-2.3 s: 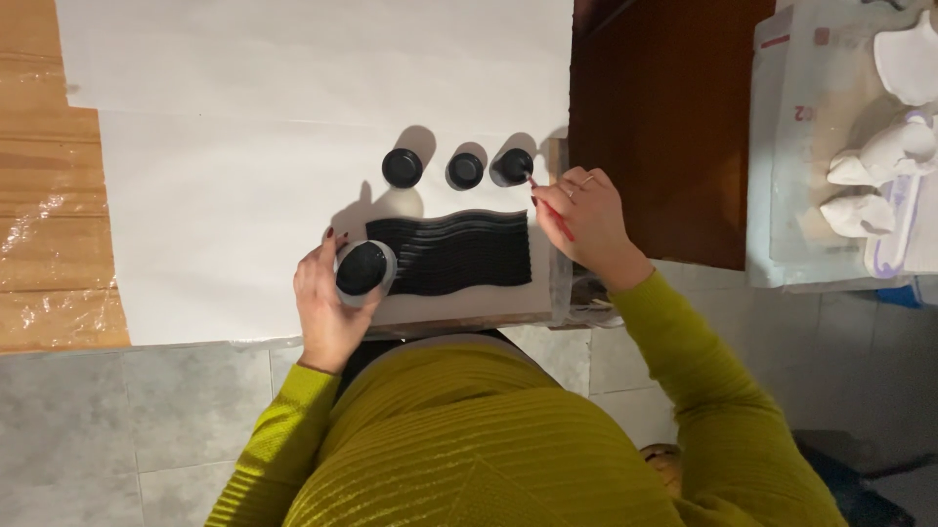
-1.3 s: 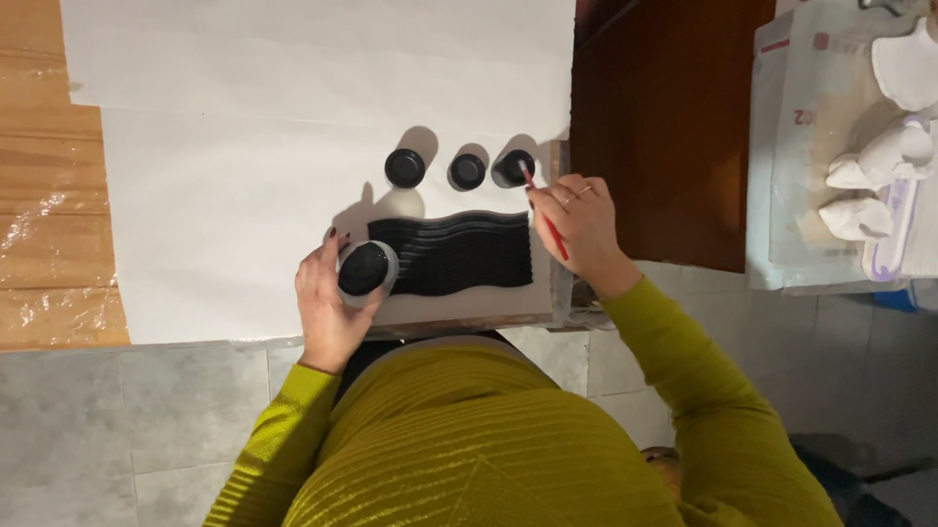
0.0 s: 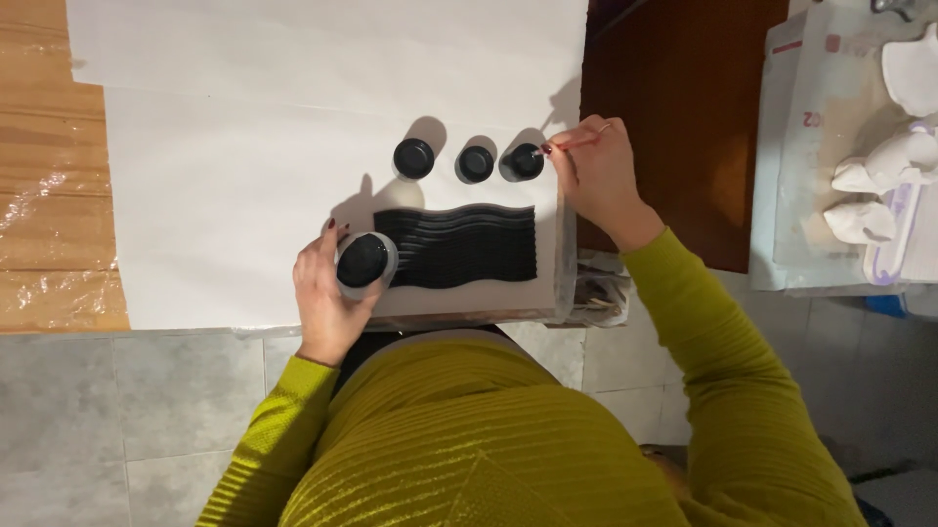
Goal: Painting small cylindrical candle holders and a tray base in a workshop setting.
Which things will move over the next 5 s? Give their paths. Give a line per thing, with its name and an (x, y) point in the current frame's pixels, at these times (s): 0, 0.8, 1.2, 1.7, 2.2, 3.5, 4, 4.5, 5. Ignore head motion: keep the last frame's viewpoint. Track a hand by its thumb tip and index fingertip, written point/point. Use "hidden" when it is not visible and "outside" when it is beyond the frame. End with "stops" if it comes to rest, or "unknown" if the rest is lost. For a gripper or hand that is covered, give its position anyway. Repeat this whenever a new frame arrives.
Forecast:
thin red paintbrush: (566, 143) (575, 162) (572, 165) (577, 169) (576, 170) (560, 164) (588, 179) (598, 190) (594, 199)
right hand: (551, 149)/(552, 157) (562, 161)/(558, 161) (560, 165)/(554, 165) (565, 166)/(558, 166) (561, 170)/(553, 171) (543, 175)/(545, 175) (573, 178)/(565, 170) (580, 191)/(572, 186) (580, 197)/(570, 190)

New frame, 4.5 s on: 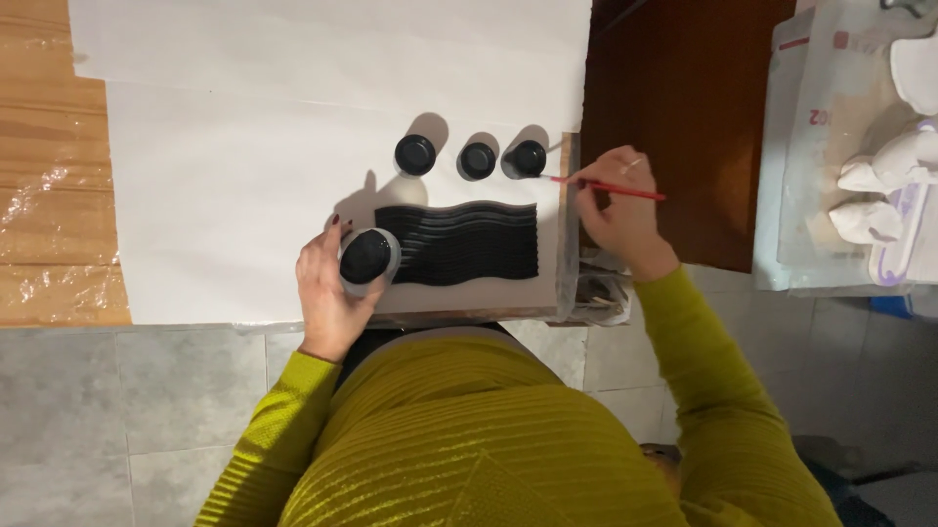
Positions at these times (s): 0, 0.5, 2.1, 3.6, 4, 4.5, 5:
thin red paintbrush: (602, 186) (598, 196) (729, 508) outside outside outside outside
clear cup of black paint: (369, 258) (366, 257) (347, 154) hidden hidden hidden hidden
left hand: (377, 273)/(336, 218) (380, 275)/(340, 220) (468, 262)/(461, 227) (812, 295)/(838, 278) (757, 270)/(762, 258) (879, 286)/(891, 273) outside
right hand: (584, 187)/(576, 183) (584, 194)/(574, 186) (715, 485)/(732, 484) outside outside outside outside

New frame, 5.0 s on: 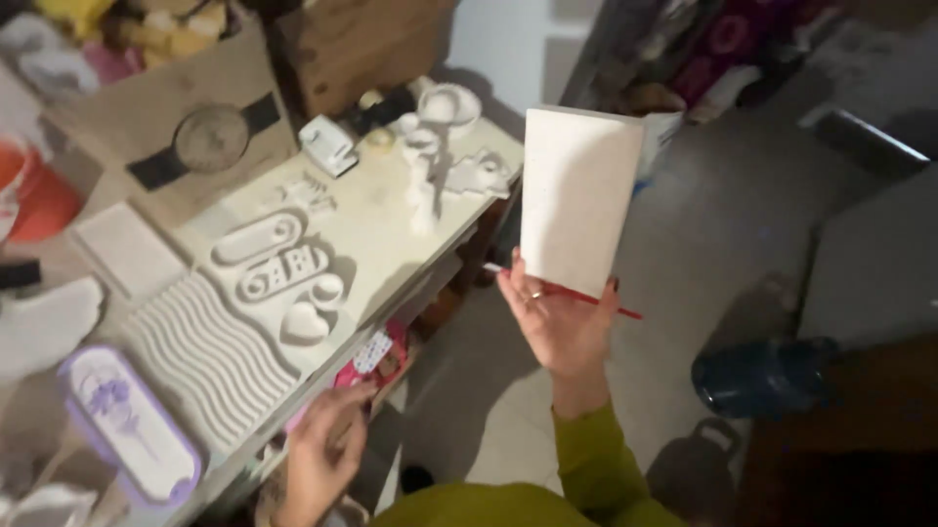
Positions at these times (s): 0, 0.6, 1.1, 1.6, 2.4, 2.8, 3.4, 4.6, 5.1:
thin red paintbrush: (564, 291) (560, 368) (521, 501) outside outside hidden hidden hidden hidden
white rectangular tray: (577, 201) (442, 285) outside outside outside hidden hidden hidden hidden
left hand: (356, 419)/(363, 393) (414, 310)/(483, 287) outside outside unknown
right hand: (608, 290)/(554, 247) (499, 386)/(541, 349) outside/(494, 509) outside outside unknown

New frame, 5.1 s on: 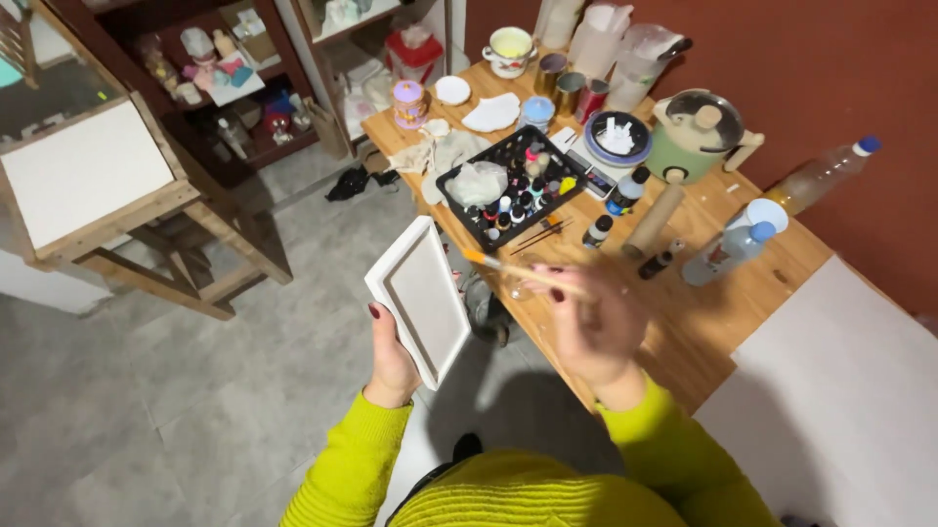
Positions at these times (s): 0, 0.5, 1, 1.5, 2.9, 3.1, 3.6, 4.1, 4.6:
white rectangular tray: (419, 302) (421, 312) (420, 312) (429, 323) (456, 374) (456, 392) (434, 349) (435, 339) (442, 348)
wooden brush with orange bristles: (531, 275) (498, 301) (501, 300) (475, 360) (522, 359) (543, 354) (558, 365) (508, 419) (506, 409)
left hand: (369, 302)/(433, 262) (383, 328)/(420, 276) (364, 325)/(423, 278) (367, 332)/(453, 276) (418, 438)/(467, 288) (409, 466)/(473, 299) (449, 374)/(470, 292) (381, 400)/(469, 275) (387, 404)/(483, 284)
right hand: (563, 287)/(561, 272) (499, 311)/(506, 295) (521, 325)/(516, 311) (513, 365)/(510, 354) (519, 384)/(525, 369) (529, 384)/(520, 381) (562, 433)/(565, 410) (527, 468)/(533, 432) (559, 436)/(544, 431)

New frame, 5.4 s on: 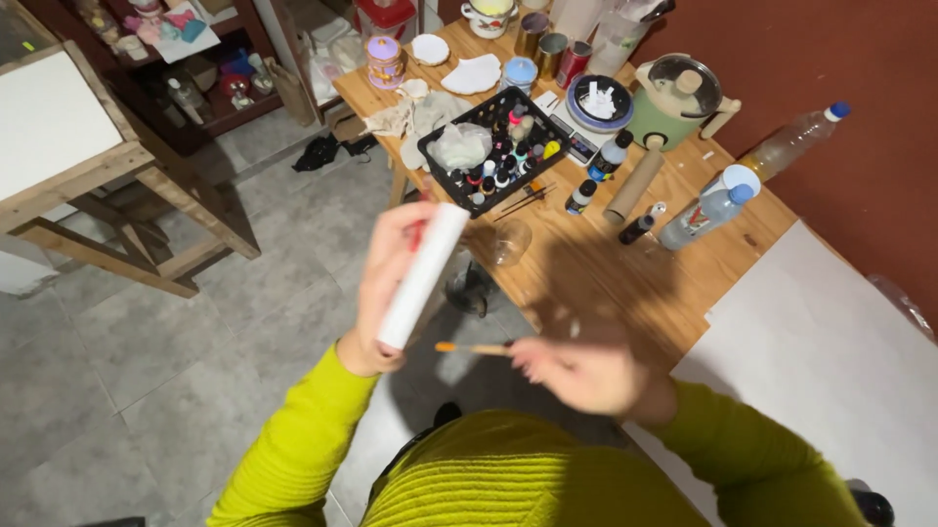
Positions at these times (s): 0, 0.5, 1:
thin red paintbrush: (418, 231) (414, 262) hidden
white rectangular tray: (424, 278) (354, 280) (558, 308)
wooden brush with orange bristles: (501, 350) (544, 234) (583, 212)
left hand: (400, 320)/(440, 222) (284, 261)/(344, 217) (540, 250)/(594, 276)
right hand: (526, 359)/(518, 347) (541, 243)/(538, 238) (595, 348)/(593, 331)

